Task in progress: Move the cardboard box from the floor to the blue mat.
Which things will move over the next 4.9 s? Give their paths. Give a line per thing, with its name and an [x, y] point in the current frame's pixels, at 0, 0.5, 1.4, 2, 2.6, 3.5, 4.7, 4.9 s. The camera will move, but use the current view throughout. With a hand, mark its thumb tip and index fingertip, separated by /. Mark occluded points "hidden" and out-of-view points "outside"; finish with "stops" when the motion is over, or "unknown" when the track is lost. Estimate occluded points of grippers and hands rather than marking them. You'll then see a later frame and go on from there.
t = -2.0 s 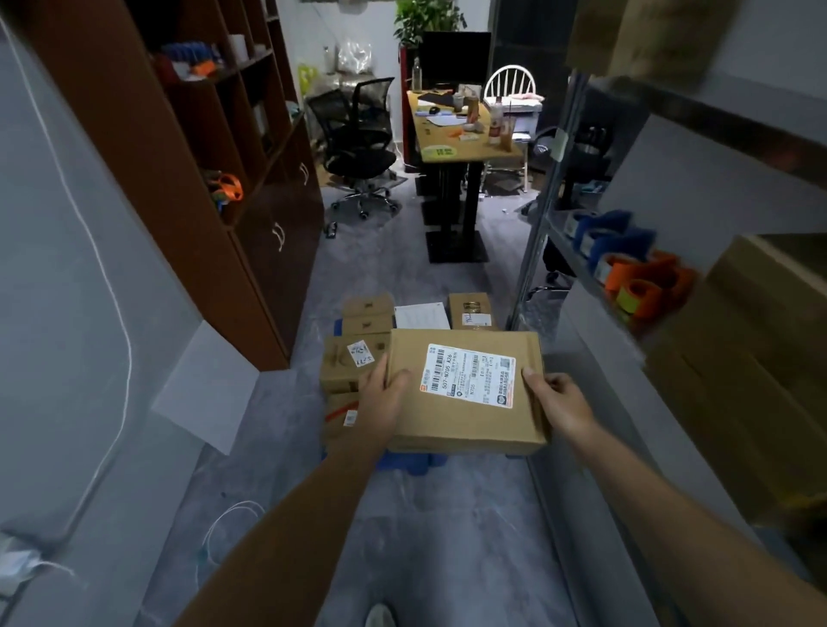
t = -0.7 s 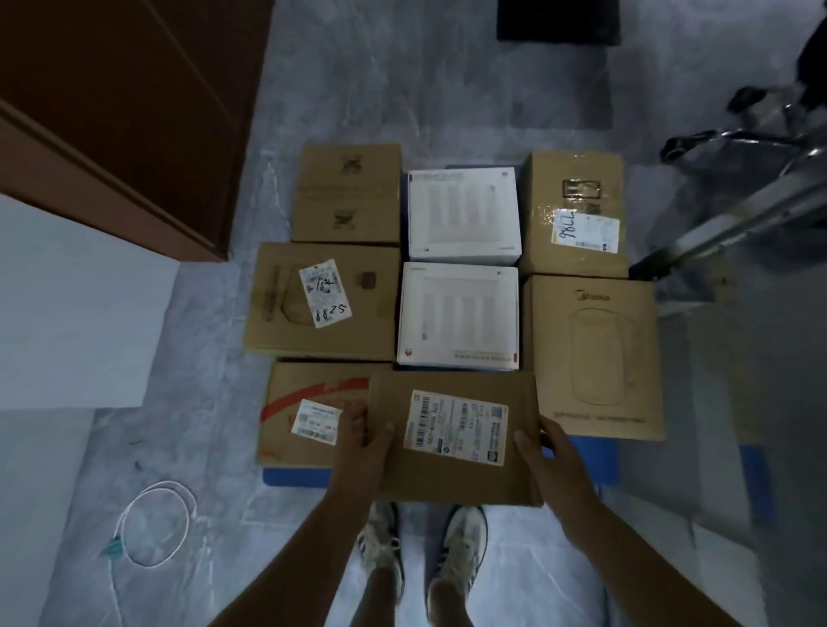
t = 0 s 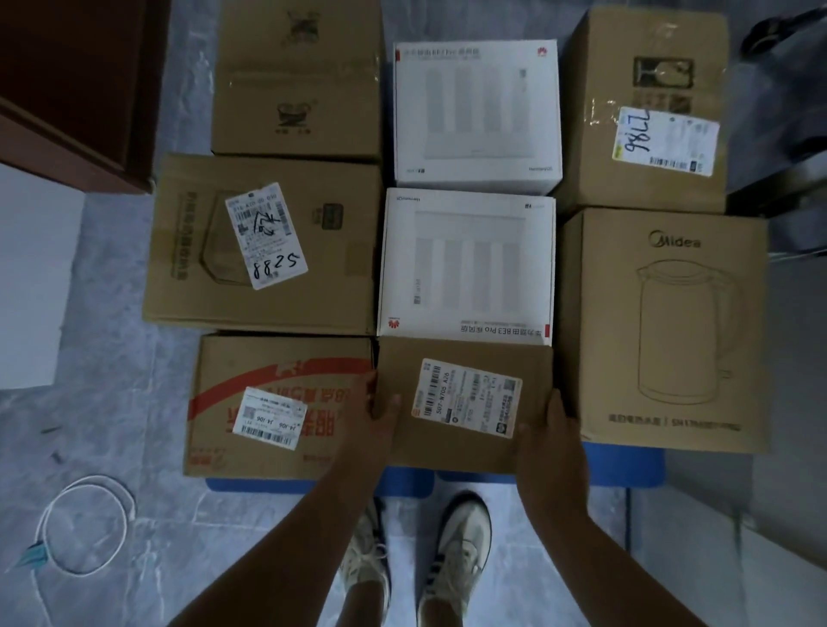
right hand: [530, 418]/[558, 387] [506, 425]/[541, 383] unknown

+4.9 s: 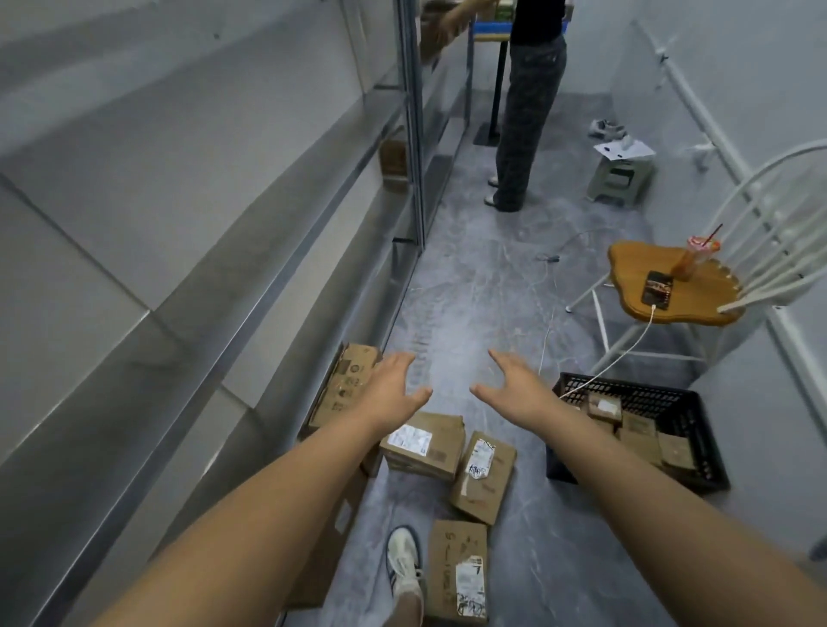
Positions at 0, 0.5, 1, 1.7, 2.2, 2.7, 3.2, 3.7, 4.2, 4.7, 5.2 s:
flat cardboard box with label and printed barcode: [424, 441] [424, 441] [427, 441] [428, 372] [339, 382] hidden hidden hidden hidden hidden hidden
left hand: [431, 386]/[413, 350] [414, 374]/[403, 360] [405, 435]/[391, 432] [399, 377]/[392, 384] [284, 425]/[270, 436] unknown
right hand: [469, 382]/[491, 347] [452, 376]/[468, 363] [444, 447]/[460, 445] [447, 364]/[465, 359] [384, 339]/[384, 307] unknown

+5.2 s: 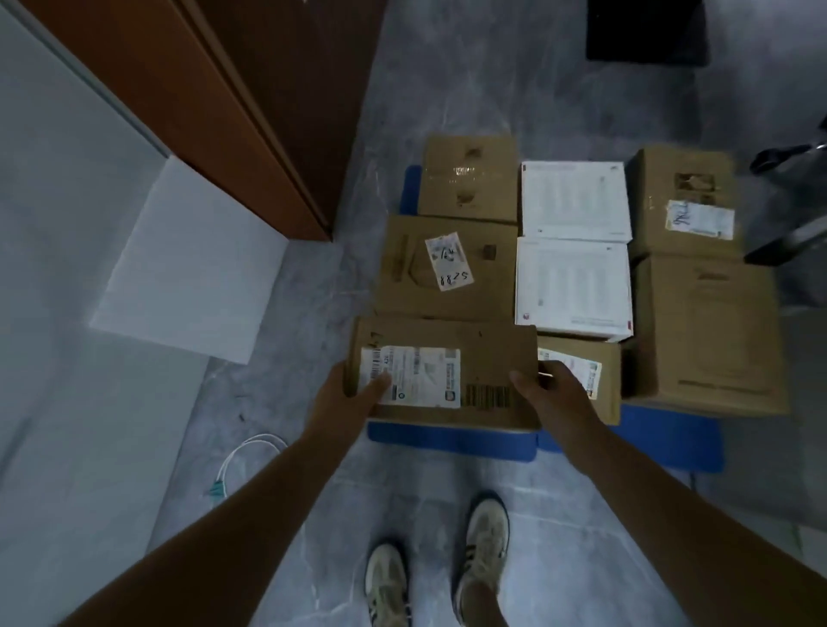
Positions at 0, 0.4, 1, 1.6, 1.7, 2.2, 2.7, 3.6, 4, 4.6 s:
flat cardboard box with label and printed barcode: [445, 372] [439, 356] [448, 352] hidden hidden hidden hidden hidden hidden hidden
left hand: [386, 374]/[375, 368] [399, 356]/[387, 353] [406, 352]/[382, 337] unknown
right hand: [510, 369]/[521, 366] [486, 358]/[491, 355] [497, 355]/[509, 343] unknown

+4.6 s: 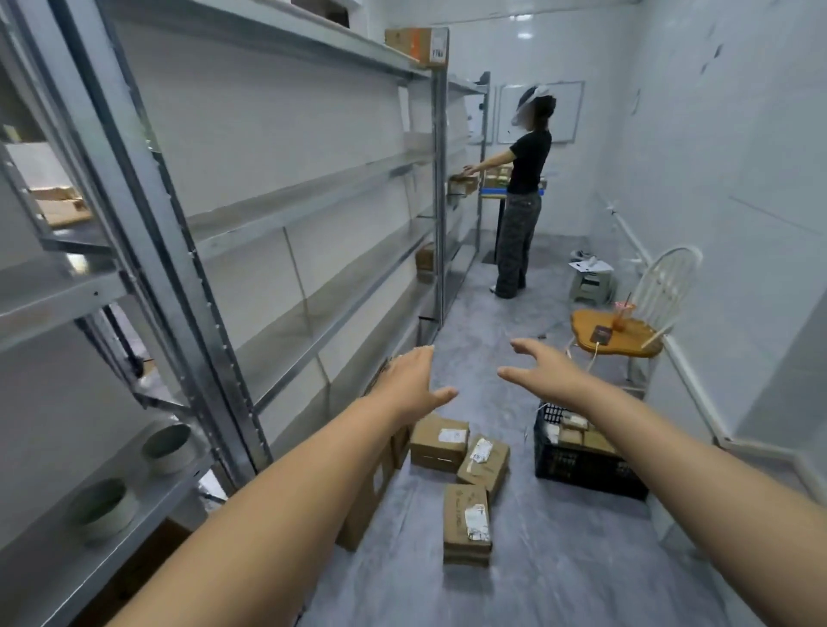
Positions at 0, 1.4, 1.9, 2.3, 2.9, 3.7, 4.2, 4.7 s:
cardboard box with handwriting and torn label: [467, 522] [467, 522] [466, 508] [462, 401] [453, 284] [297, 460] outside hidden
left hand: [460, 389]/[433, 345] [454, 503]/[436, 503] [459, 504]/[452, 509] [453, 395]/[444, 400] [452, 286]/[425, 292] [306, 462]/[269, 517] unknown
right hand: [495, 369]/[511, 339] [480, 503]/[490, 505] [469, 507]/[472, 511] [472, 400]/[468, 409] [473, 265]/[459, 281] [300, 418]/[294, 447] outside unknown

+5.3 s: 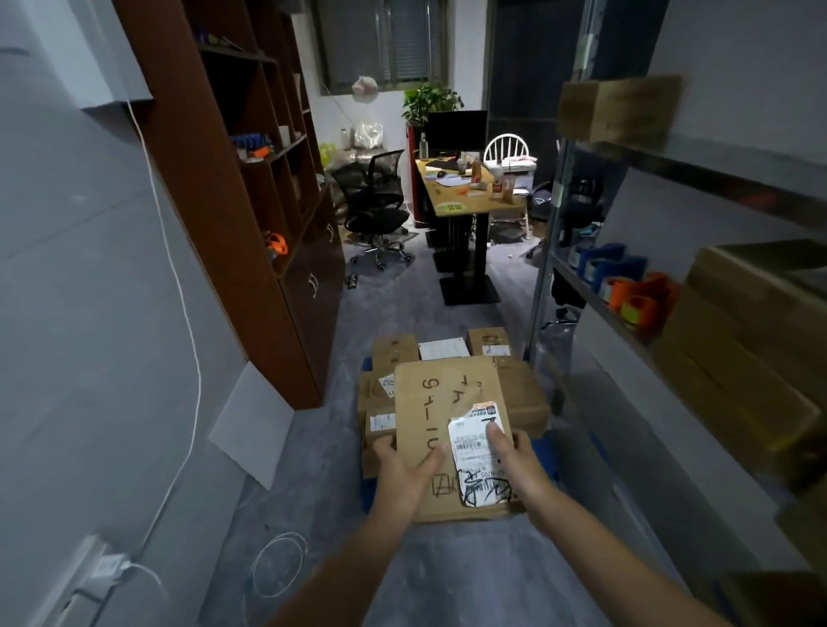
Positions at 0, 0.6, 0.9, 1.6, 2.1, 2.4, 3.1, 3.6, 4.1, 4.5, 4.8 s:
cardboard box with handwriting and torn label: [455, 440] [415, 347] [386, 310] [398, 250] [383, 262] [380, 286] [392, 339] [395, 340] [395, 340] hidden hidden
left hand: [445, 448]/[402, 434] [403, 345]/[375, 343] [374, 308]/[350, 308] [390, 247]/[376, 246] [375, 257]/[365, 257] [373, 280]/[363, 282] [383, 337]/[375, 336] [387, 300]/[385, 299] [417, 199]/[418, 189] [438, 179]/[451, 160] [472, 194]/[501, 166]
right hand: [489, 423]/[495, 431] [435, 329]/[438, 338] [404, 294]/[405, 302] [413, 237]/[413, 246] [394, 249]/[393, 256] [389, 273]/[386, 279] [400, 328]/[400, 330] [404, 302]/[406, 301] [437, 199]/[444, 191] [457, 182]/[476, 172] [491, 193]/[523, 179]

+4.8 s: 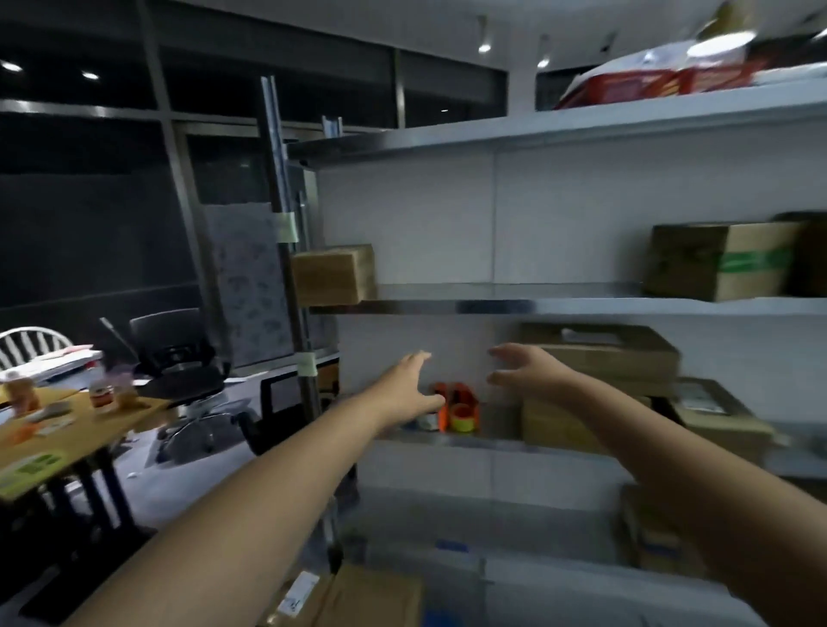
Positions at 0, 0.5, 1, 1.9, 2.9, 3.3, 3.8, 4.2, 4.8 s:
left hand: [446, 396]/[429, 350] [811, 391]/[772, 341] outside outside outside outside outside outside outside
right hand: [489, 380]/[491, 351] outside outside outside outside outside outside outside outside

